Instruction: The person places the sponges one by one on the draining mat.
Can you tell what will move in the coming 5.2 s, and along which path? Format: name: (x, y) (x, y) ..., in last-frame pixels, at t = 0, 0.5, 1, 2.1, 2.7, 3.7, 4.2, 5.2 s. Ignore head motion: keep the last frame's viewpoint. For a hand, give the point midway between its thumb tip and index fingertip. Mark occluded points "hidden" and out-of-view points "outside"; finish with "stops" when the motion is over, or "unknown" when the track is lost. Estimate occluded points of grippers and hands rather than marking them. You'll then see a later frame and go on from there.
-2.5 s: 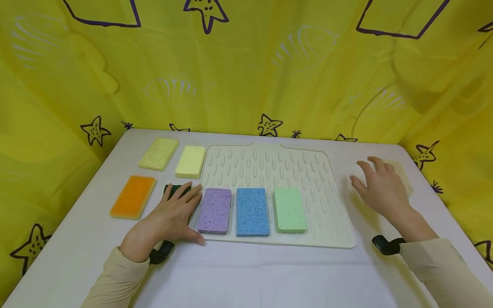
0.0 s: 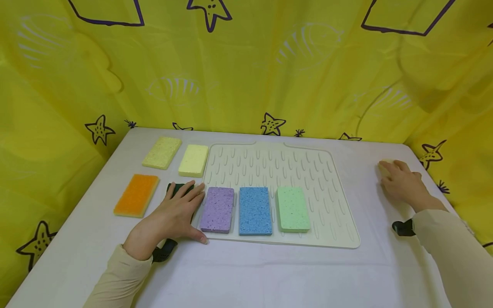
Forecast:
beige sponge: (395, 177) (393, 175) (393, 174) (383, 172) (373, 175) (349, 194) (338, 201) (327, 207)
right hand: (388, 170) (390, 169) (387, 168) (377, 168) (369, 170) (346, 186) (333, 194) (317, 203)

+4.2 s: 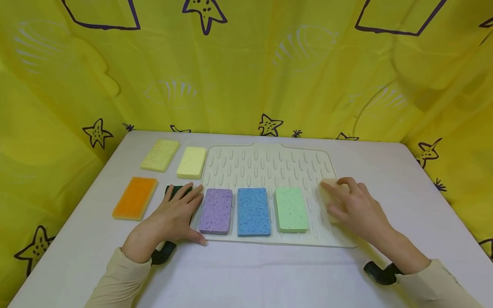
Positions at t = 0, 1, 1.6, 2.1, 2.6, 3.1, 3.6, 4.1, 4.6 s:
beige sponge: (336, 200) (325, 207) stops
dark green and yellow sponge: (176, 200) (176, 200) (176, 200) (177, 203) (178, 203) (180, 189) (198, 175) (222, 170) (244, 166)
left hand: (207, 218) (207, 218) (193, 213) (190, 207) (191, 206) (193, 192) (209, 177) (234, 174) (255, 174)
right hand: (331, 193) (315, 203) (341, 202) (345, 221) stops

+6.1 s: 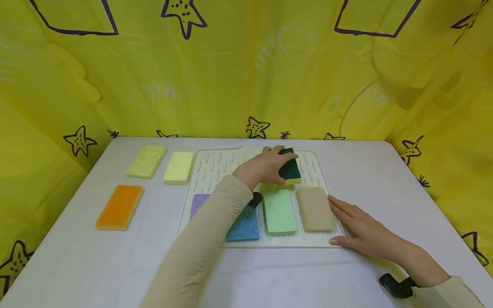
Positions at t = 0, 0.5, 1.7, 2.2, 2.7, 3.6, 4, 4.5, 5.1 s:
dark green and yellow sponge: (287, 166) (302, 164) stops
left hand: (296, 169) (308, 167) (312, 169) (310, 166) (300, 163) (267, 166) (254, 167) (240, 169) (224, 168)

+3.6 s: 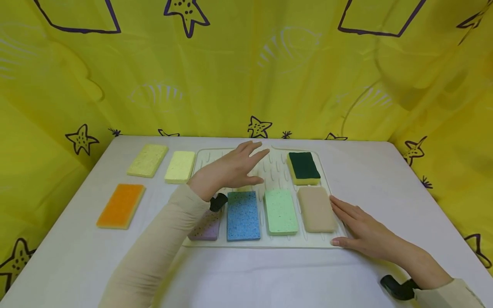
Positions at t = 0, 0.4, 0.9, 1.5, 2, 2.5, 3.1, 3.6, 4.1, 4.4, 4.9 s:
pale yellow sponge: (180, 167) (180, 167) (180, 167) (180, 167) (180, 167) (180, 167) (182, 166) (182, 165) (184, 160) (190, 158) (206, 158)
left hand: (269, 166) (256, 167) (242, 168) (225, 167) (210, 166) (199, 163) (197, 164) (195, 163) (200, 161) (206, 158) (221, 159)

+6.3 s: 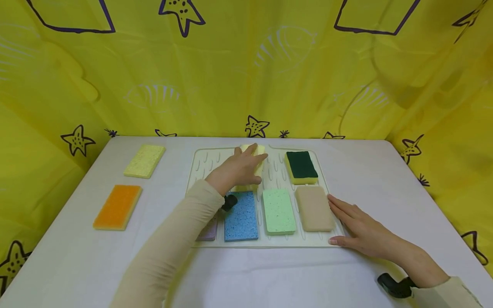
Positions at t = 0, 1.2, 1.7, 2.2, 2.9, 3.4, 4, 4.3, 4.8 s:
pale yellow sponge: (253, 161) (271, 167) stops
left hand: (268, 167) (289, 171) (284, 166) (267, 158) (234, 156) (209, 156) (187, 157) (181, 158) (169, 158)

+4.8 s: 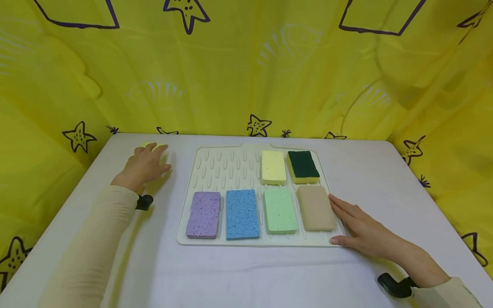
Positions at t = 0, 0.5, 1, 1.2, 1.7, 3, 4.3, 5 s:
speckled yellow sponge: (146, 158) (146, 158) (147, 158) (148, 157) (151, 154) (179, 150) (209, 158) (226, 163)
left hand: (171, 156) (164, 157) (160, 159) (160, 159) (164, 155) (192, 151) (221, 157) (238, 162)

